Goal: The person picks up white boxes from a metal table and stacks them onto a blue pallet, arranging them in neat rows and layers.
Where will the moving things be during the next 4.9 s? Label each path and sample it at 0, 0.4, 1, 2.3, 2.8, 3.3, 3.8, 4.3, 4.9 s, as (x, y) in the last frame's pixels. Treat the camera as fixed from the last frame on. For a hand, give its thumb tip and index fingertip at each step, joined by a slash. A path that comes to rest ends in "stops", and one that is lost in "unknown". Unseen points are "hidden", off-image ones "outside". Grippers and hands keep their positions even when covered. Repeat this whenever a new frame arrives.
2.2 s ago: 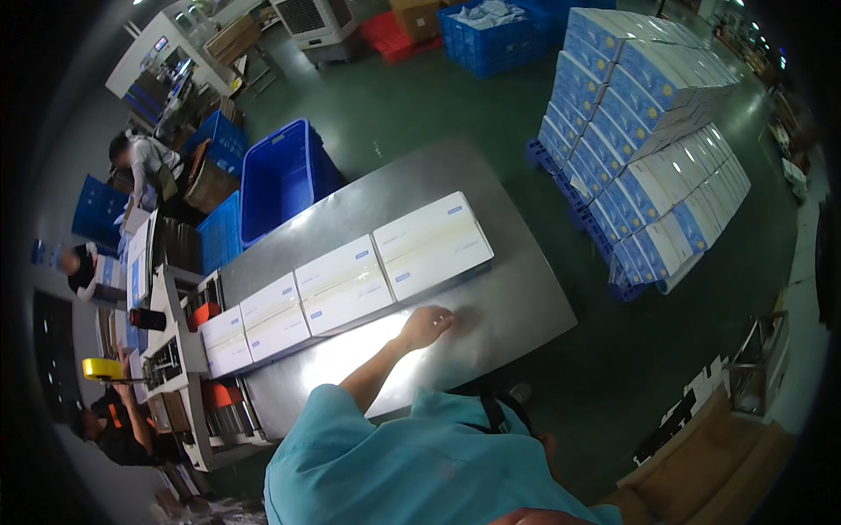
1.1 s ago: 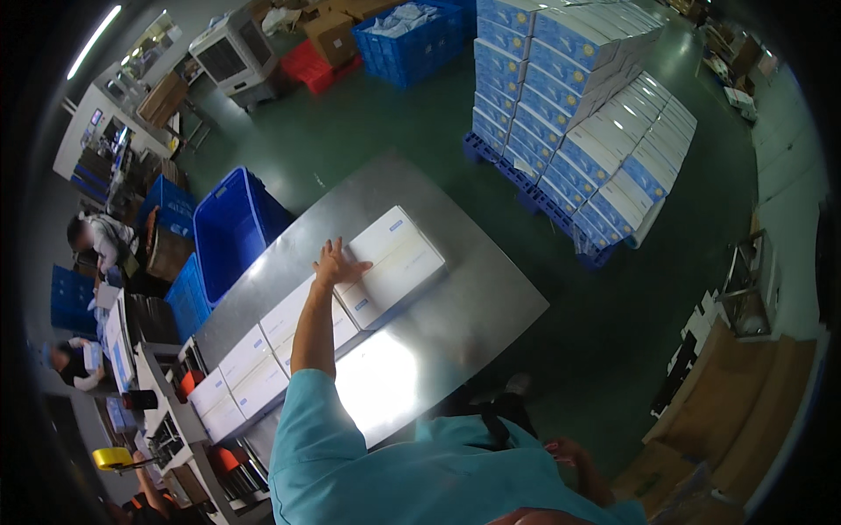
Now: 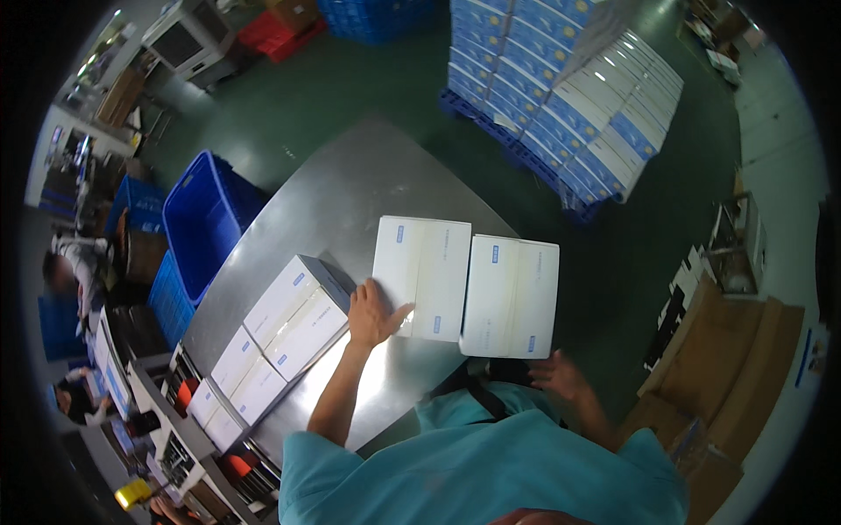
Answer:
white taped box: (510, 297) (511, 299) (645, 254) (715, 114) (683, 65) (651, 41) (647, 36) stops
white taped box: (420, 278) (425, 278) (617, 223) (707, 108) (679, 69) (647, 47) (642, 41) (641, 42) (646, 36)
left hand: (410, 309)/(370, 282) (381, 296)/(396, 291) (569, 228)/(562, 225) (692, 117)/(687, 120) (673, 87)/(667, 91) (648, 68)/(639, 71) (639, 59)/(632, 64) (643, 61)/(634, 66) (656, 56)/(646, 46)
right hand: (558, 352)/(540, 355) (547, 323)/(535, 312) (653, 280)/(637, 276) (721, 129)/(715, 132) (686, 71)/(682, 76) (657, 50)/(651, 54) (651, 43)/(646, 47) (649, 43)/(641, 48) (648, 43)/(640, 52)

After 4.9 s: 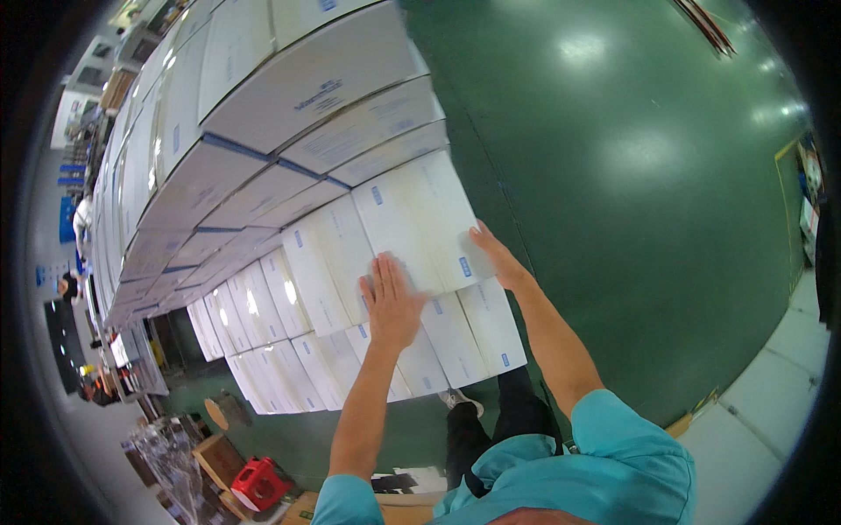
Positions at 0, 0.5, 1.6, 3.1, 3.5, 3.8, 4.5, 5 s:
white taped box: (331, 265) (336, 264) (352, 257) stops
white taped box: (127, 346) (127, 346) (127, 346) (127, 346) (127, 341) (145, 365) (158, 377) (155, 381)
left hand: (423, 294)/(391, 263) (321, 312)/(309, 308) (309, 488)/(315, 483) (204, 454)/(206, 455) (173, 424)/(176, 427) (131, 361)/(126, 356) (124, 344)/(120, 334) (128, 345)/(126, 339)
right hand: (476, 231)/(472, 230) (480, 238)/(478, 230) (389, 416)/(399, 410) (160, 376)/(163, 372) (131, 335)/(127, 320) (148, 370)/(149, 363) (156, 391)/(163, 389) (155, 397)/(160, 395)

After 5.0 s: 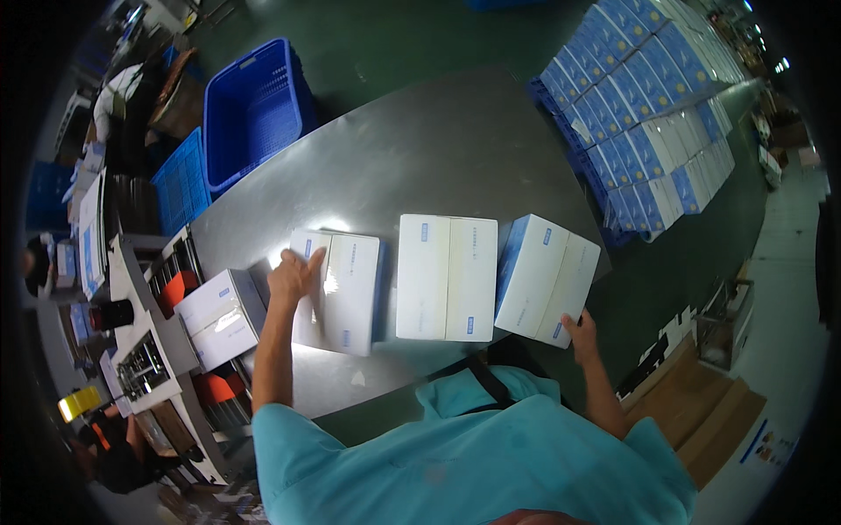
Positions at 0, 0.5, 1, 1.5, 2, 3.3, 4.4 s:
white taped box: (548, 280) (556, 273) (647, 245) (714, 186) (714, 141) (710, 123) (710, 123)
white taped box: (447, 278) (463, 283) (592, 280) (684, 188) (697, 140) (701, 128) (701, 128)
white taped box: (335, 291) (389, 305) (567, 332) (673, 192) (688, 143) (679, 133) (688, 135)
left hand: (322, 260)/(288, 254) (320, 302)/(331, 297) (500, 346)/(492, 336) (630, 202)/(614, 206) (666, 145)/(658, 150) (687, 154)/(674, 151) (694, 157)/(688, 147)
right hand: (565, 316)/(569, 306) (575, 301)/(579, 283) (650, 259)/(639, 244) (717, 204)/(708, 200) (718, 150)/(711, 151) (710, 150)/(705, 152) (717, 152)/(710, 151)

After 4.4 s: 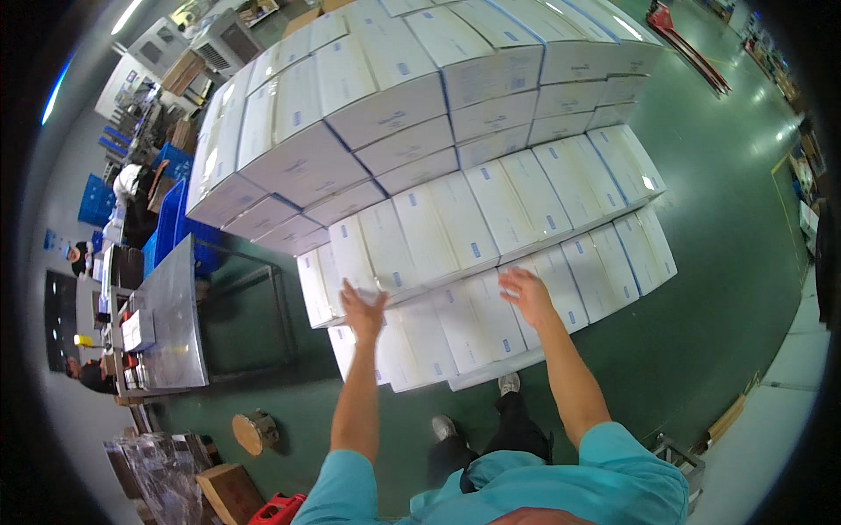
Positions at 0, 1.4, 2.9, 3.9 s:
white taped box: (138, 329) (138, 329) (204, 400) (333, 388)
left hand: (386, 296)/(343, 284) (261, 470)/(268, 472) (178, 392)/(176, 381) (314, 387)/(320, 377)
right hand: (516, 272)/(510, 270) (221, 379)/(226, 379) (205, 416)/(222, 409) (348, 419)/(361, 417)

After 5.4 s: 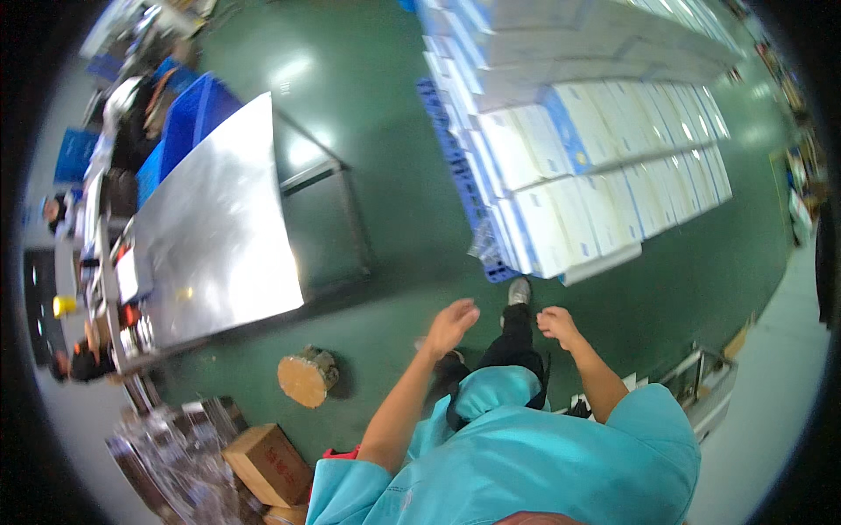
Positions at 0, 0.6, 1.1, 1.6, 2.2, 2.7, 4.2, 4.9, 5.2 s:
white taped box: (129, 276) (129, 276) (129, 276) (132, 272) (187, 301) (332, 309) (537, 131) stops
left hand: (475, 314)/(471, 303) (306, 403)/(313, 403) (202, 340)/(196, 339) (145, 263)/(136, 264) (215, 322)/(200, 300) (285, 285)/(278, 256) (515, 140)/(503, 140) (534, 256)/(524, 260) (534, 237)/(527, 246)
right hand: (538, 317)/(539, 316) (300, 339)/(305, 337) (234, 318)/(239, 316) (225, 351)/(235, 345) (252, 329)/(269, 322) (356, 351)/(364, 336) (551, 188)/(548, 187) (563, 294)/(558, 299) (560, 269)/(551, 269)

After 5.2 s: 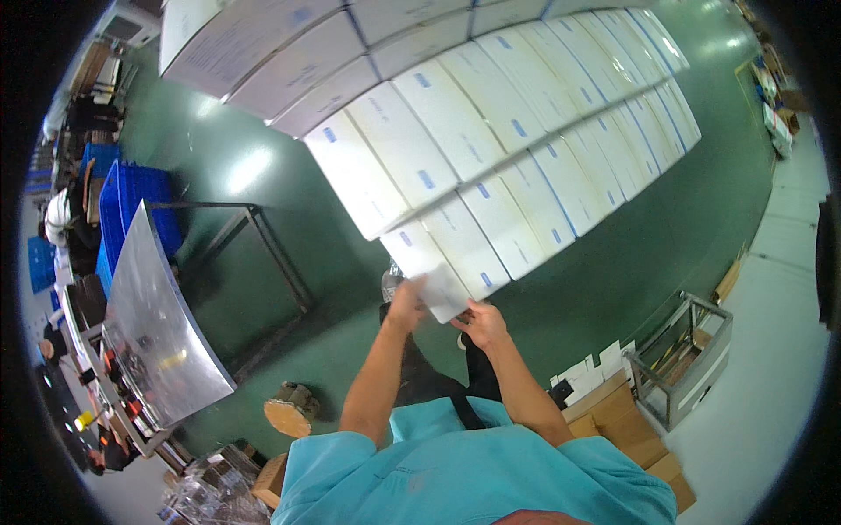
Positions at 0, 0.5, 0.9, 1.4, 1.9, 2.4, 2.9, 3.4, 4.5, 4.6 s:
left hand: (424, 276)/(428, 277) (396, 248)/(381, 236) (427, 288)/(422, 280) (389, 260)/(387, 257) (393, 224)/(376, 215) (551, 272)/(534, 258) (597, 186)/(602, 196) (624, 148)/(602, 155) (671, 133)/(660, 143) (671, 145)/(661, 158)
right hand: (470, 299)/(462, 297) (513, 286)/(524, 285) (518, 292)/(516, 290) (514, 259)/(528, 258) (483, 184)/(485, 177) (653, 322)/(649, 318) (691, 283)/(684, 281) (702, 134)/(697, 135) (677, 103)/(668, 109) (681, 115)/(673, 121)

